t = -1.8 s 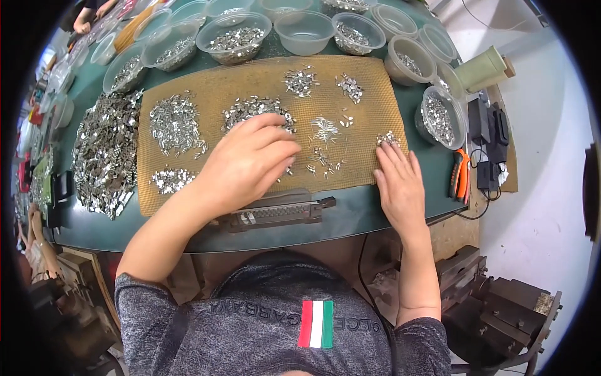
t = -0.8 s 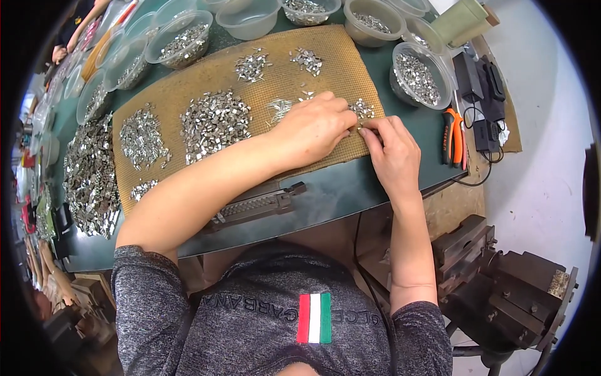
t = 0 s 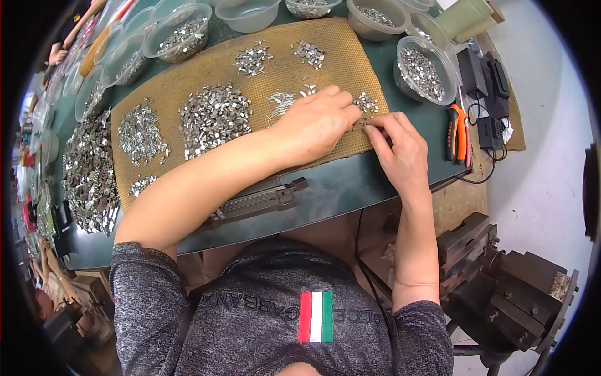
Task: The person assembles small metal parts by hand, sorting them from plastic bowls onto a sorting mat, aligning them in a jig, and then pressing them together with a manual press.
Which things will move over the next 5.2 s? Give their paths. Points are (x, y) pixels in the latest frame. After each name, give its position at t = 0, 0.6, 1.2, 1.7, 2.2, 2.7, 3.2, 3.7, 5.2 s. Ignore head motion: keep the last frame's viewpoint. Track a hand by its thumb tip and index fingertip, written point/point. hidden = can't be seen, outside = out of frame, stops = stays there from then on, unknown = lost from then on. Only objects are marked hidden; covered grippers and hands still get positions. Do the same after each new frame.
left hand: (350, 129)/(348, 121) (351, 126)/(349, 120) (256, 179)/(254, 172) (260, 209)/(259, 201) (262, 207)/(257, 197) (261, 205)/(256, 195) (234, 203)/(226, 189) (214, 214)/(206, 204) (215, 203)/(214, 193)
right hand: (370, 128)/(375, 126) (381, 133)/(382, 129) (354, 144)/(356, 139) (283, 201)/(275, 194) (391, 134)/(391, 129) (375, 121)/(380, 120) (322, 169)/(325, 162) (272, 208)/(250, 197) (297, 184)/(288, 174)

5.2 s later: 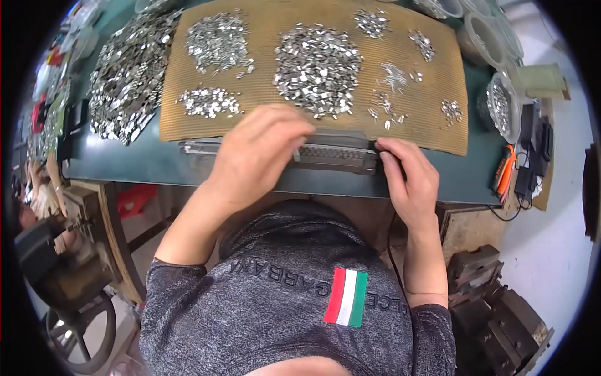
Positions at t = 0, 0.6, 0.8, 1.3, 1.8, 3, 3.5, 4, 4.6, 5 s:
left hand: (297, 140)/(305, 128) (216, 123)/(215, 115) (211, 125)/(213, 114) (216, 121)/(215, 111) (219, 104)/(217, 96) (268, 137)/(261, 129) (328, 166)/(326, 158) (221, 128)/(220, 119) (234, 124)/(231, 117) (227, 119)/(224, 114)
right hand: (383, 154)/(383, 141) (269, 118)/(233, 108) (293, 131)/(256, 120) (255, 95)/(250, 91) (252, 94)/(254, 90) (351, 162)/(349, 156) (348, 162)/(349, 155) (328, 148)/(327, 141) (266, 112)/(262, 106) (318, 137)/(317, 130)

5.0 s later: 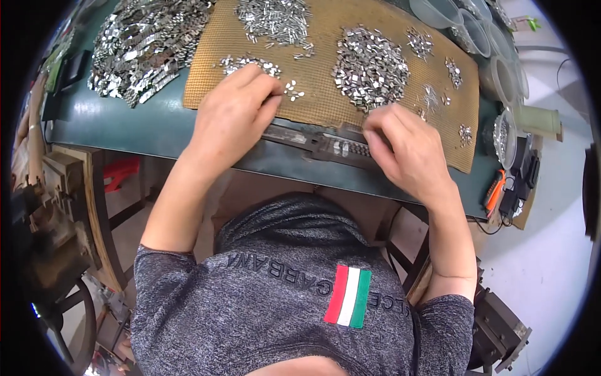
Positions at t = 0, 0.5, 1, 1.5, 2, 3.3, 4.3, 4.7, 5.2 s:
left hand: (274, 96)/(273, 90) (270, 99)/(276, 88) (279, 101)/(275, 94) (276, 103)/(274, 95) (274, 97)/(271, 91) (265, 110)/(267, 100) (284, 101)/(282, 89) (280, 97)/(277, 90) (320, 127)/(318, 118)
right hand: (369, 135)/(374, 129) (381, 164)/(383, 155) (306, 100)/(310, 94) (321, 102)/(317, 94) (375, 122)/(380, 116) (359, 132)/(361, 125) (372, 127)/(374, 123) (368, 156)/(369, 150) (366, 155)/(373, 149)

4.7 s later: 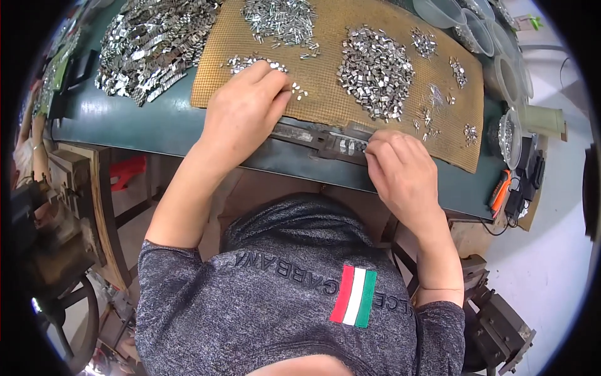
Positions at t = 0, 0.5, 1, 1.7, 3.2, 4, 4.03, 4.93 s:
left hand: (285, 96)/(282, 89) (324, 125)/(323, 116) (353, 154)/(353, 144) (359, 124)/(374, 111) (346, 137)/(349, 127) (365, 132)/(367, 122) (365, 132)/(367, 122) (379, 124)/(386, 115)
right hand: (373, 154)/(373, 148) (370, 153)/(377, 147) (403, 143)/(406, 136) (403, 133)/(407, 126) (409, 146)/(408, 138) (402, 158)/(406, 153) (402, 156)/(407, 150) (407, 136)/(412, 131)

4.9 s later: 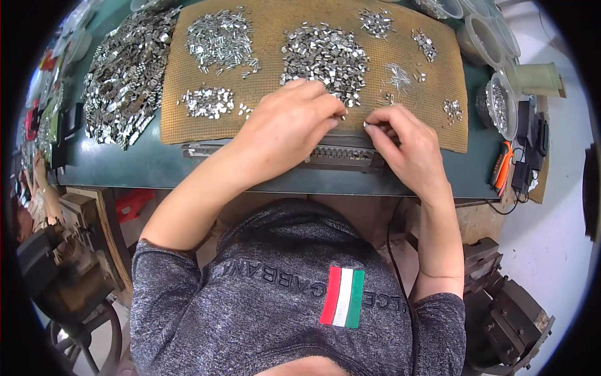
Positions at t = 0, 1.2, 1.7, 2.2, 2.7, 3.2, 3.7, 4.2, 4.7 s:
left hand: (332, 124)/(337, 113) (342, 153)/(342, 144) (325, 119)/(327, 107) (333, 116)/(330, 110) (335, 117)/(332, 110) (322, 114)/(315, 104) (334, 122)/(330, 113) (314, 114)/(310, 102) (295, 138)/(294, 127)
right hand: (369, 129)/(373, 122) (357, 113)/(360, 108) (360, 123)/(359, 117) (346, 155)/(347, 146) (354, 106)/(357, 99) (343, 151)/(345, 143) (348, 118)/(355, 113) (344, 139)/(346, 131) (334, 121)/(339, 115)

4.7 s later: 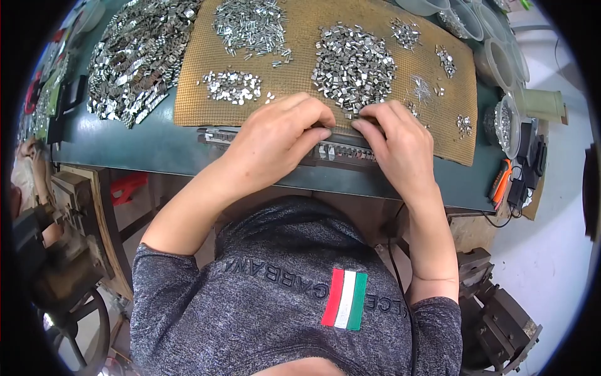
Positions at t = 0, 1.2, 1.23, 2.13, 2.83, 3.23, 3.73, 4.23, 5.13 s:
flat metal slide bar of the jig: (218, 136) (218, 136) (218, 136) (218, 136) (218, 136) (218, 136) (218, 136) (252, 142) (377, 157)
left hand: (323, 134)/(324, 123) (322, 146)/(325, 135) (323, 146)/(325, 135) (327, 144)/(327, 135) (326, 142)/(324, 135) (326, 143)/(326, 135) (321, 145)/(322, 132) (229, 146)/(221, 127) (346, 167)/(365, 137)
right hand: (360, 123)/(366, 118) (360, 146)/(361, 138) (365, 140)/(368, 133) (345, 153)/(350, 146) (388, 159)/(394, 150) (390, 157)/(392, 149) (388, 155)/(391, 148) (407, 160)/(407, 152) (408, 176)/(414, 160)

